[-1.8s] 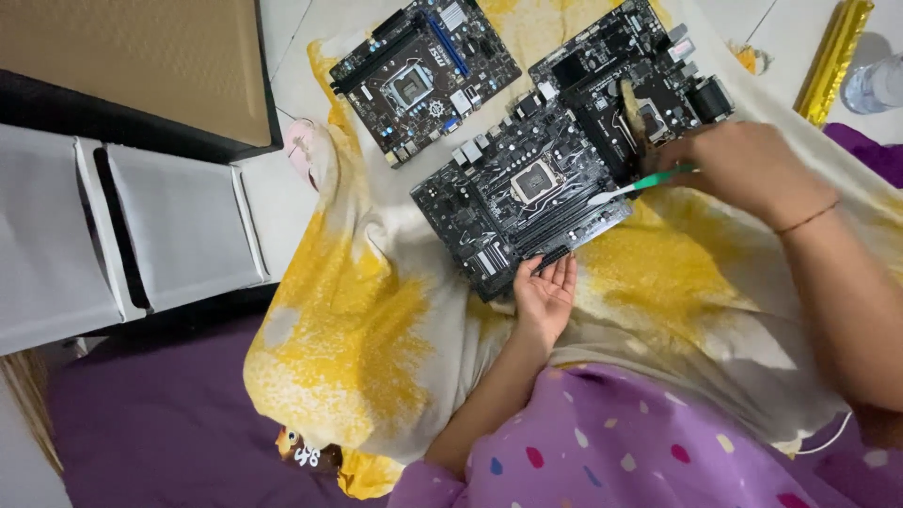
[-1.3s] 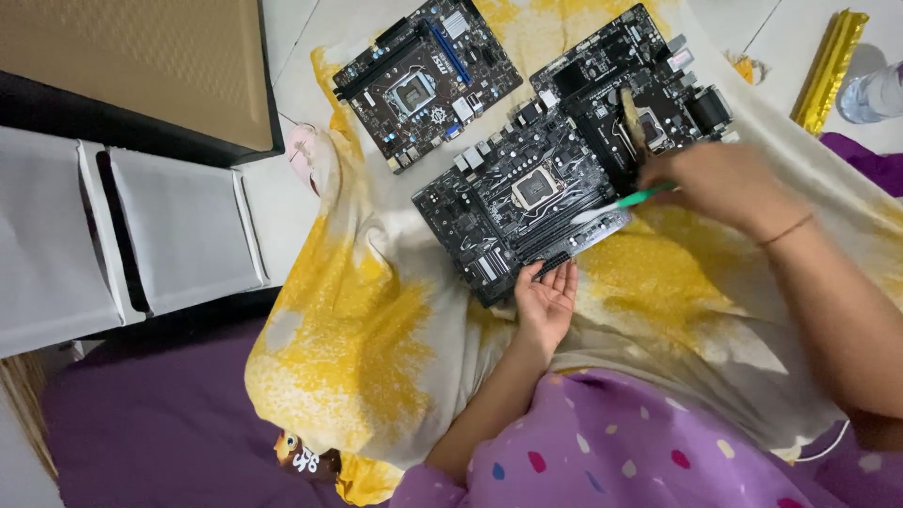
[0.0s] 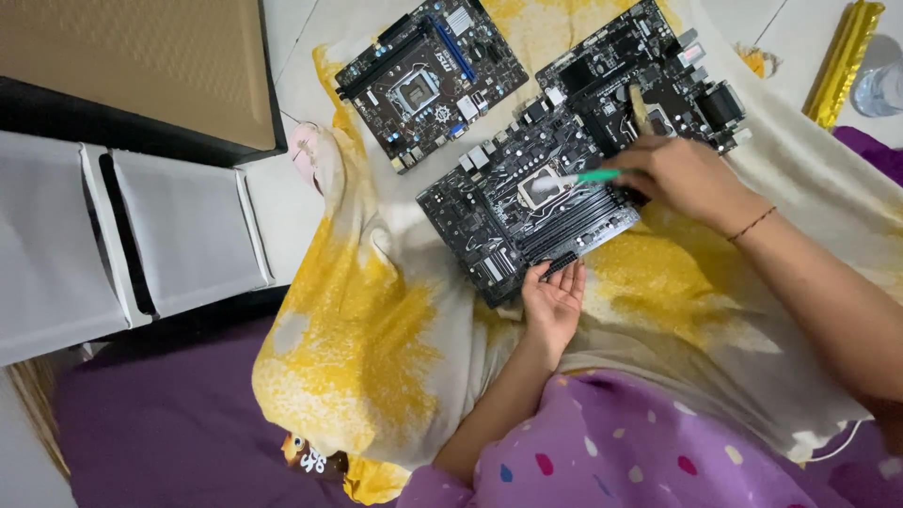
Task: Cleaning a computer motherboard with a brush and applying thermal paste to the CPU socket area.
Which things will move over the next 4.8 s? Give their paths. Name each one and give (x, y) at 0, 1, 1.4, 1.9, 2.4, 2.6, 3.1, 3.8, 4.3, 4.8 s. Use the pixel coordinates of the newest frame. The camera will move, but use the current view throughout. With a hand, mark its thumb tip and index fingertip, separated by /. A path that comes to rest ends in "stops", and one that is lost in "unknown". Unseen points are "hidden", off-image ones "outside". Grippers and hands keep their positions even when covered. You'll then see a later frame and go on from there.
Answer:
green and white toothbrush: (591, 176) (582, 184) (596, 173) (618, 164) (624, 158) (620, 183) (613, 165) (599, 174) (600, 141) (603, 122)
right hand: (619, 181)/(606, 167) (607, 186)/(602, 179) (622, 178)/(615, 177) (650, 173)/(636, 160) (657, 168)/(646, 152) (652, 188)/(639, 178) (635, 173)/(631, 166) (621, 182)/(615, 177) (641, 144)/(624, 137) (635, 121)/(639, 115)

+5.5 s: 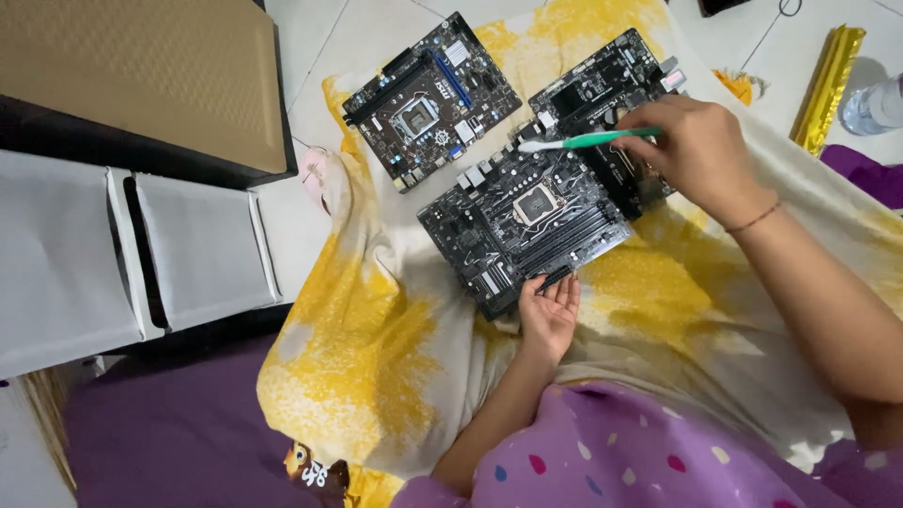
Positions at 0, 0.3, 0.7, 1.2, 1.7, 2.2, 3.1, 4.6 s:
green and white toothbrush: (586, 140) (601, 179) (575, 206) (594, 173) (599, 171) (596, 182) (616, 173) (569, 196)
right hand: (624, 146)/(624, 130) (631, 183)/(625, 171) (609, 195)/(607, 185) (623, 178)/(620, 167) (627, 176)/(625, 165) (626, 182)/(625, 175) (653, 169)/(649, 157) (606, 200)/(600, 189)

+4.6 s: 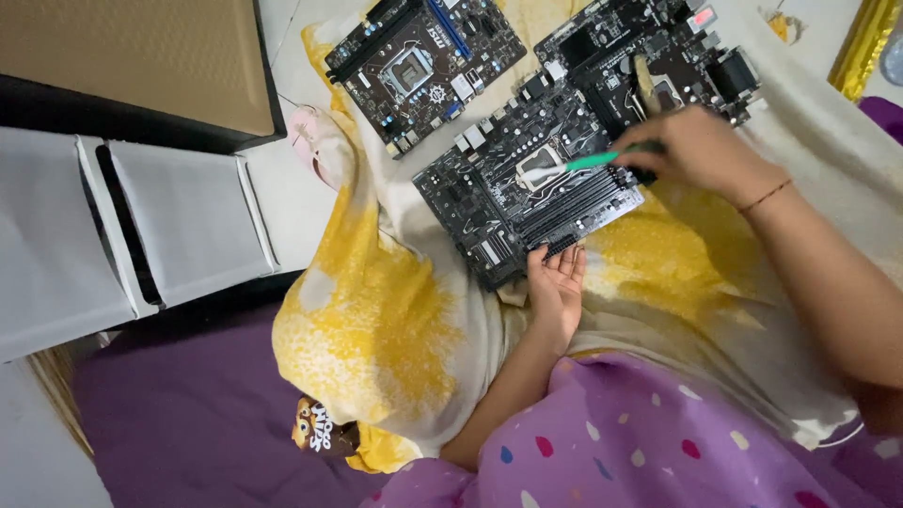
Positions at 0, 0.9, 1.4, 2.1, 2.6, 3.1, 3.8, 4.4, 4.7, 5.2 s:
green and white toothbrush: (588, 161) (546, 188) (530, 170) (536, 157) (597, 135) (596, 150) (599, 151) (609, 155) (605, 157) (598, 151)
right hand: (629, 166)/(623, 154) (578, 190)/(574, 185) (557, 174)/(552, 169) (570, 163)/(565, 158) (638, 142)/(631, 125) (638, 150)/(633, 137) (641, 154)/(635, 141) (653, 154)/(650, 143) (650, 155)/(646, 145) (639, 154)/(637, 142)

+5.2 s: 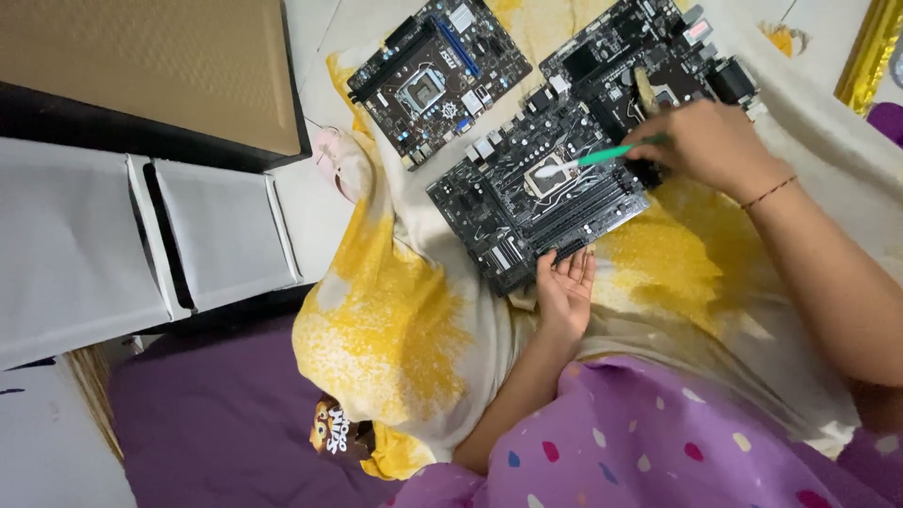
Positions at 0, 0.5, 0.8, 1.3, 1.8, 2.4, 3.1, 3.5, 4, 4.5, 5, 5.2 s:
green and white toothbrush: (598, 157) (613, 153) (622, 149) (628, 140) (633, 143) (627, 110) (593, 104) (603, 89) (588, 111) (593, 127) (609, 111) (610, 113)
right hand: (638, 158)/(636, 147) (651, 153)/(651, 142) (666, 148)/(661, 138) (672, 143)/(670, 130) (679, 140)/(682, 128) (661, 120)/(663, 105) (626, 121)/(621, 103) (632, 113)/(627, 96) (624, 128)/(619, 113) (629, 133)/(621, 115) (644, 118)/(641, 103) (644, 119)/(641, 103)

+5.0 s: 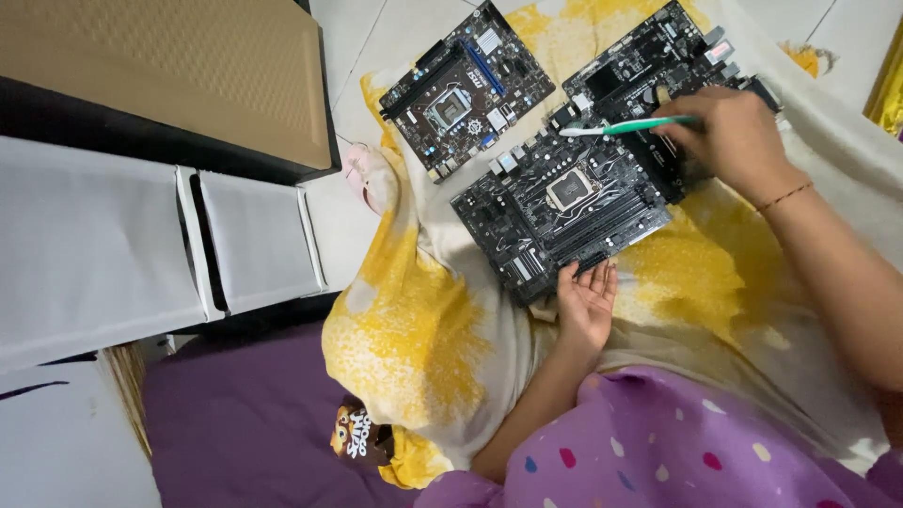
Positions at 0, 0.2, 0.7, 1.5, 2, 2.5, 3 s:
green and white toothbrush: (628, 126) (628, 127) (624, 150) (612, 175) (638, 159) (609, 182) (636, 196)
right hand: (662, 133)/(660, 118) (663, 133)/(659, 118) (656, 158)/(656, 145) (656, 176)/(652, 165) (671, 164)/(674, 151) (652, 183)/(649, 174) (675, 189)/(673, 185)

